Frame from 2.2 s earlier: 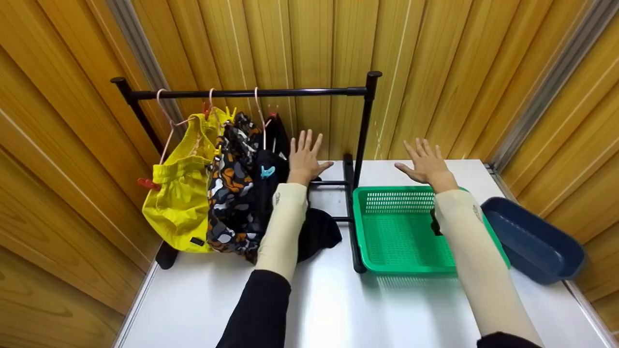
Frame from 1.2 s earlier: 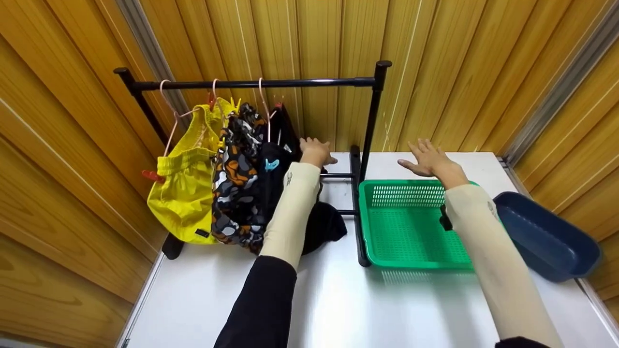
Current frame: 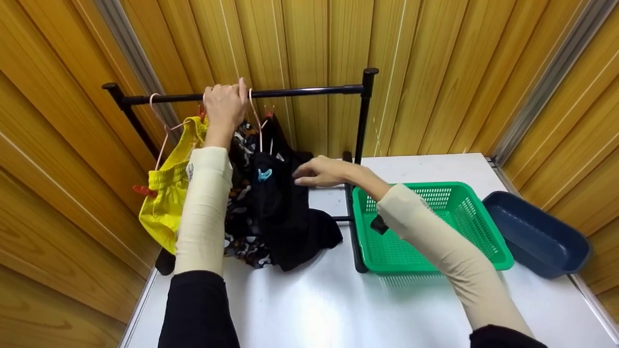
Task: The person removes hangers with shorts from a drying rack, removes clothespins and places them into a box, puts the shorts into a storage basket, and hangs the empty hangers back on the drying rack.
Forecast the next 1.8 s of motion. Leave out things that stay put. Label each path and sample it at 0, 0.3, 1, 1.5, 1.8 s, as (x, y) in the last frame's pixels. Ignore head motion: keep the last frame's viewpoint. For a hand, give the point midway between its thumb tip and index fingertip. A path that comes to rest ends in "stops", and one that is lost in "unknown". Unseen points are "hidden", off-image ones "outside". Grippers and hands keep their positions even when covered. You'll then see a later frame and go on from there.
black shorts: (288, 208) (288, 208) (280, 207) (295, 211) (301, 202)
pink wire hanger: (260, 129) (260, 129) (258, 130) (285, 127) (296, 116)
light blue clothespin: (264, 175) (264, 175) (276, 176) (284, 177) (308, 167)
red clothespin: (270, 113) (270, 113) (276, 111) (286, 113) (284, 101)
right hand: (300, 183) (273, 168) (253, 166) (280, 164) (299, 156)

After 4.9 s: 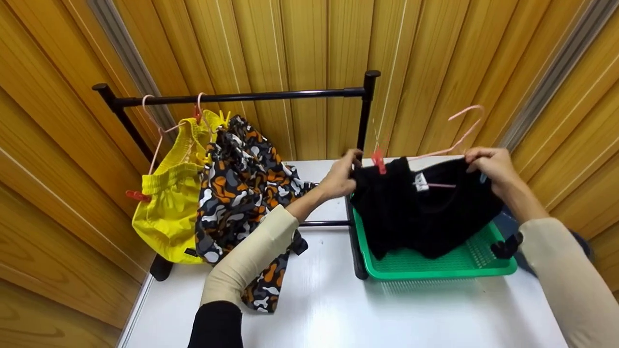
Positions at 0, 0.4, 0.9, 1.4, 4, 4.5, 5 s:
black shorts: (426, 208) (408, 215) (411, 225) (412, 227) (413, 226) (416, 228) (407, 228)
pink wire hanger: (447, 155) (423, 170) (407, 191) (407, 193) (404, 200) (406, 197) (406, 195)
light blue clothespin: (484, 177) (453, 196) hidden hidden hidden (524, 227) (524, 227)
red clothespin: (379, 162) (355, 174) (344, 197) stops
left hand: (365, 171) (353, 189) (339, 208) stops
right hand: (473, 166) (444, 185) (430, 200) (447, 206) unknown

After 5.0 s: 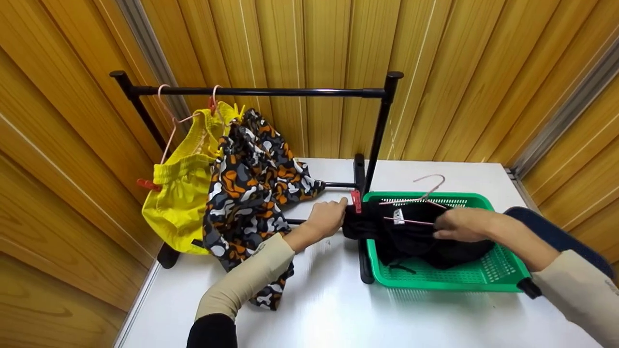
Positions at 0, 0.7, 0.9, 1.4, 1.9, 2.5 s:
red clothespin: (357, 201) (356, 205) (356, 204) (358, 205) (360, 204) (369, 186)

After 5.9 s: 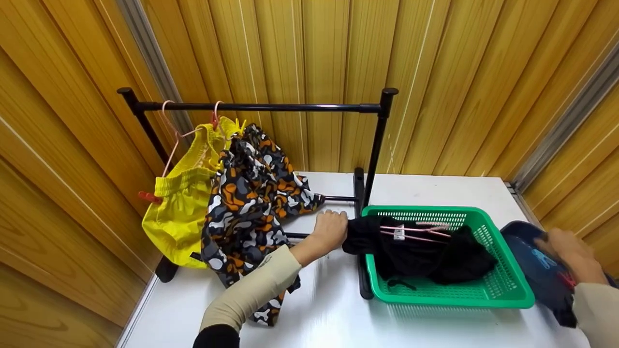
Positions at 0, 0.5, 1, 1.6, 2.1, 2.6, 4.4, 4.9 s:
black shorts: (426, 253) (426, 255) (425, 243) (424, 237) (426, 234) (416, 249) (417, 251) (423, 254)
pink wire hanger: (424, 230) (422, 210) (421, 194) (420, 191) (438, 168) (446, 193) (510, 208) (498, 214)
left hand: (349, 228) (362, 226) (360, 215) (357, 210) (367, 213) (372, 216) (386, 201) (391, 251)

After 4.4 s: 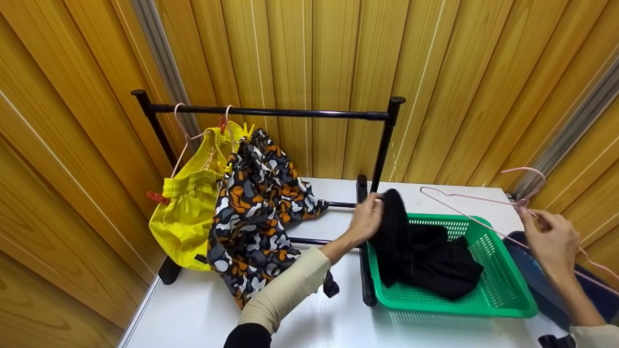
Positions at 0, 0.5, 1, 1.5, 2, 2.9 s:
pink wire hanger: (513, 217) (501, 222) (452, 220) (386, 202) (354, 172) hidden
left hand: (390, 208) (395, 258) (300, 94) (285, 85) (283, 86) unknown
right hand: (530, 216) (521, 223) (473, 221) (401, 206) (359, 174) unknown

